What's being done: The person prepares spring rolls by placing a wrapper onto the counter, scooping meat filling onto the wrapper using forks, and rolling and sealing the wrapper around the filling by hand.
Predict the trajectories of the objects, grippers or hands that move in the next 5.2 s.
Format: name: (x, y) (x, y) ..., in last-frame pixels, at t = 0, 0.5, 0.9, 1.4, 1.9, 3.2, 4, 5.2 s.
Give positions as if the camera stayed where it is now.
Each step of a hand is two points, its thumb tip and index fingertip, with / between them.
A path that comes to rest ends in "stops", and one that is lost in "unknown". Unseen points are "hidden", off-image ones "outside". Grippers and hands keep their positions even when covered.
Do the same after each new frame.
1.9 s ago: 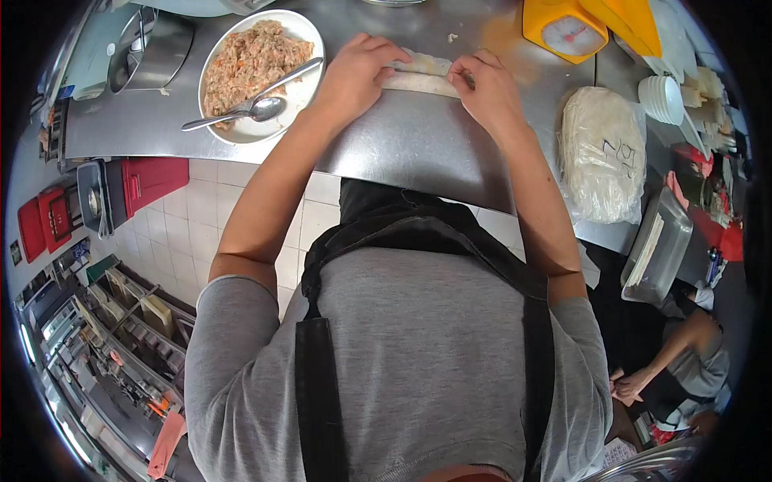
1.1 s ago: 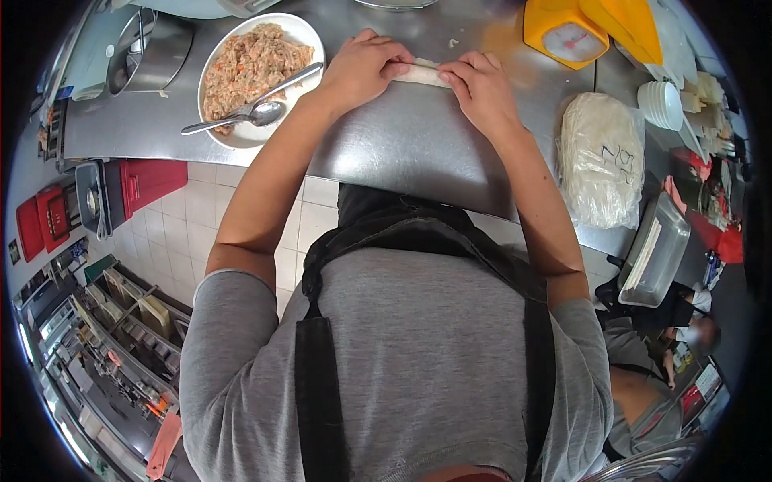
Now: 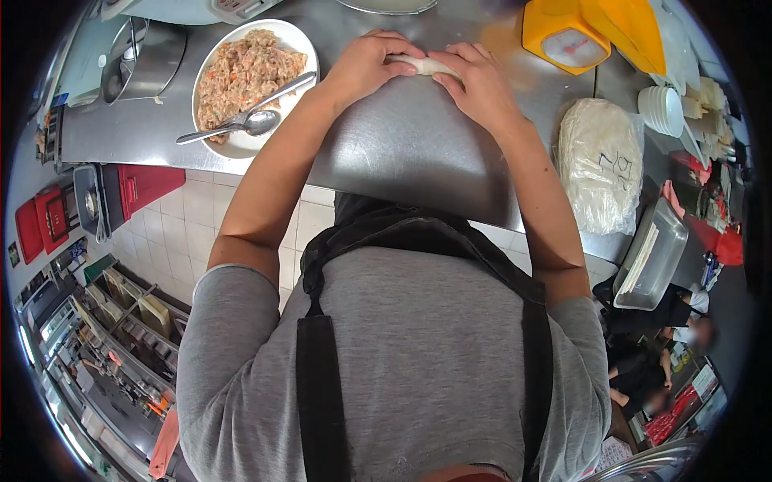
long white spring roll: (425, 66) (425, 114) (415, 128) (410, 109) (409, 103) (486, 141) (488, 147) (506, 135)
left hand: (412, 72)/(421, 54) (411, 128)/(424, 105) (378, 142)/(388, 110) (371, 127)/(374, 91) (396, 117)/(402, 79) (471, 150)/(492, 140) (481, 143)/(498, 131) (484, 136)/(512, 125)
right hand: (437, 76)/(431, 57) (441, 127)/(435, 106) (412, 171)/(414, 123) (397, 137)/(404, 82) (397, 125)/(395, 79) (427, 136)/(430, 112) (427, 148)/(421, 116) (449, 136)/(452, 116)

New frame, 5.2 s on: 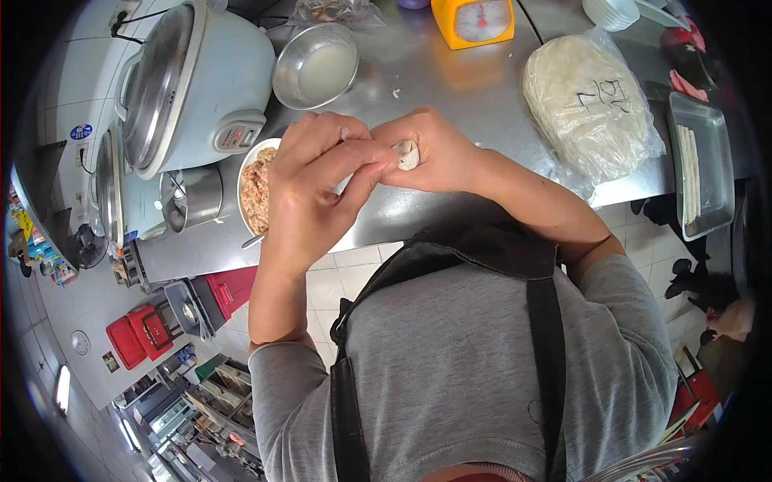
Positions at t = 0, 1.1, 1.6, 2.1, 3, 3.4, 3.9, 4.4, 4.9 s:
long white spring roll: (407, 155) (411, 148) (414, 145) (456, 122) (455, 153) (463, 135) (440, 166) (445, 200) (435, 195)
left hand: (382, 170)/(384, 153) (403, 183)/(404, 149) (407, 180)/(399, 150) (420, 151)/(422, 106) (324, 99)/(311, 54) (357, 114)/(342, 94) (405, 146)/(412, 132) (415, 185)/(411, 171) (429, 187)/(447, 133)
right hand: (370, 181)/(370, 165) (377, 177)/(372, 158) (373, 176)/(386, 154) (488, 145)/(465, 103) (442, 162)/(416, 136) (495, 94)/(441, 97) (462, 121)/(405, 143) (459, 164)/(397, 189) (453, 165)/(410, 202)

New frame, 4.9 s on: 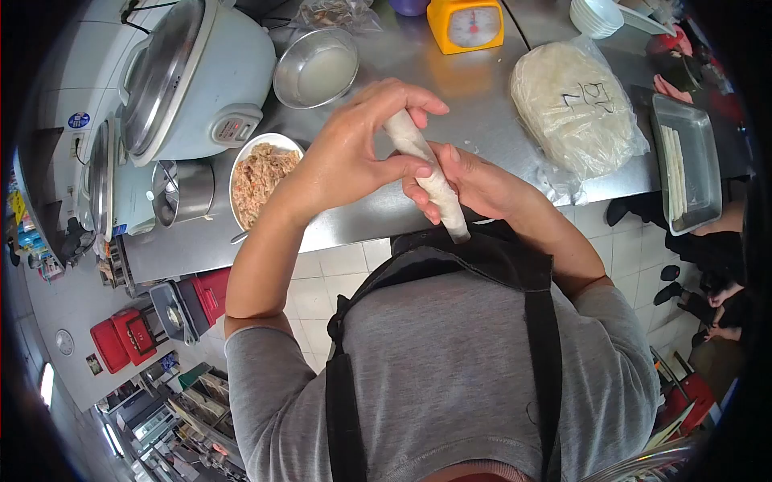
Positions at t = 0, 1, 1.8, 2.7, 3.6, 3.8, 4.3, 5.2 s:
long white spring roll: (428, 172) (432, 138) (443, 119) (450, 109) (455, 104) (456, 95) (452, 100) (476, 120)
left hand: (422, 165)/(440, 113) (439, 168)/(422, 102) (453, 210)/(452, 158) (448, 183)/(428, 132) (350, 106)/(333, 98) (364, 100)/(359, 89) (449, 123)/(452, 87) (491, 201)/(484, 133)
right hand: (445, 141)/(403, 181) (465, 98)/(406, 104) (485, 81)/(430, 82) (489, 99)/(450, 72) (495, 89)/(454, 68) (494, 83)/(455, 64) (480, 103)/(450, 73) (516, 118)/(453, 94)

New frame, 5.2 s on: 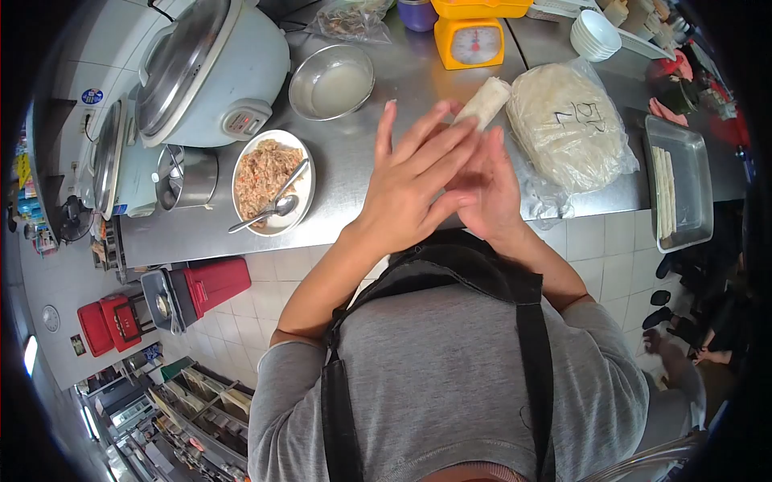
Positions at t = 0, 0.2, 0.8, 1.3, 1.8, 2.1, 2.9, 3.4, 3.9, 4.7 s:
long white spring roll: (464, 124) (457, 138) (422, 165) (431, 165) (548, 188) (684, 202) (675, 194) stops
left hand: (475, 199)/(472, 138) (433, 199)/(427, 152) (420, 225)/(406, 170) (404, 219)/(399, 191) (487, 242)/(499, 201) (550, 198)/(559, 167) (607, 186)/(608, 167) (613, 191)/(614, 173) (583, 176)/(586, 158) (542, 191)/(541, 165)
right hand: (501, 125)/(447, 103) (502, 132)/(457, 98) (469, 160)/(426, 120) (484, 156)/(445, 123) (571, 186)/(556, 156) (700, 186)/(689, 175) (677, 204)/(678, 194) (681, 189)/(682, 175) (679, 162)/(683, 144) (634, 153)/(631, 144)

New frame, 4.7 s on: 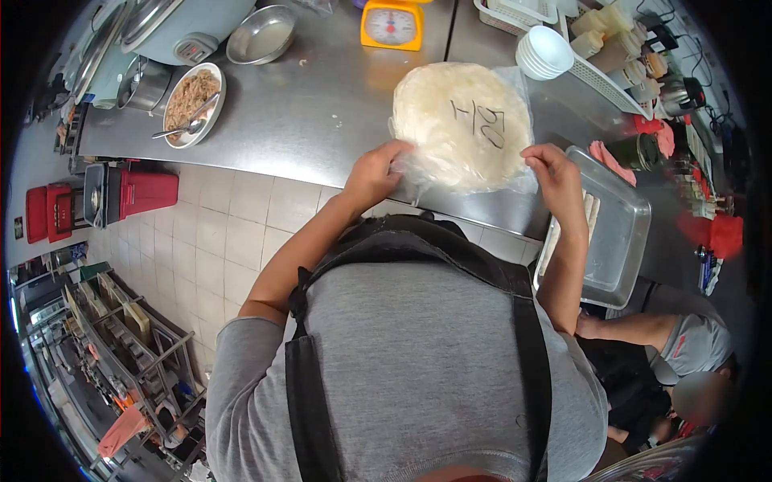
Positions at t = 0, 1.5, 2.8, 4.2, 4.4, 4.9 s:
plastic bag of wrappers: (462, 127) (472, 121) (391, 95) (450, 113) (465, 117) (460, 119)
left hand: (399, 172)/(406, 147) (317, 91)/(322, 81) (237, 133)/(242, 94) (417, 99)/(421, 94) (446, 99)/(444, 96) (404, 109)/(407, 104)
right hand: (518, 163)/(519, 154) (432, 134)/(444, 127) (304, 103)/(310, 80) (358, 174)/(368, 139) (355, 167)/(365, 134) (448, 238)/(458, 213)

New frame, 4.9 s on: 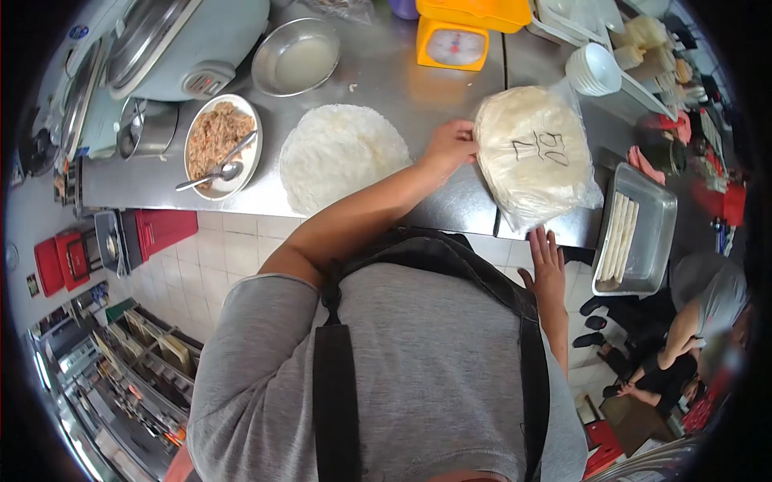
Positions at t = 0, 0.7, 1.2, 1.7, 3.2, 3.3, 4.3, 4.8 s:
round white wrapper sheet: (344, 159) (340, 159) (347, 157) (343, 133) (350, 163) stops
metal fork: (235, 151) (235, 151) (235, 151) (235, 151) (235, 151) (235, 151) (228, 160) (242, 165)
metal spoon: (209, 177) (209, 177) (209, 177) (209, 177) (209, 177) (209, 177) (202, 199) (208, 158)
left hand: (481, 143)/(479, 135) (283, 186)/(278, 169) (295, 169)/(292, 150) (313, 123)/(324, 101) (176, 196)/(177, 184) (176, 196)/(177, 184) (188, 220)/(188, 210) (192, 185)/(197, 160)
right hand: (523, 262)/(532, 239) (395, 151)/(377, 130) (531, 124)/(526, 88) (395, 198)/(372, 183) (409, 155)/(406, 143) (409, 178)/(408, 169) (249, 149)/(242, 138) (269, 172)/(276, 168)

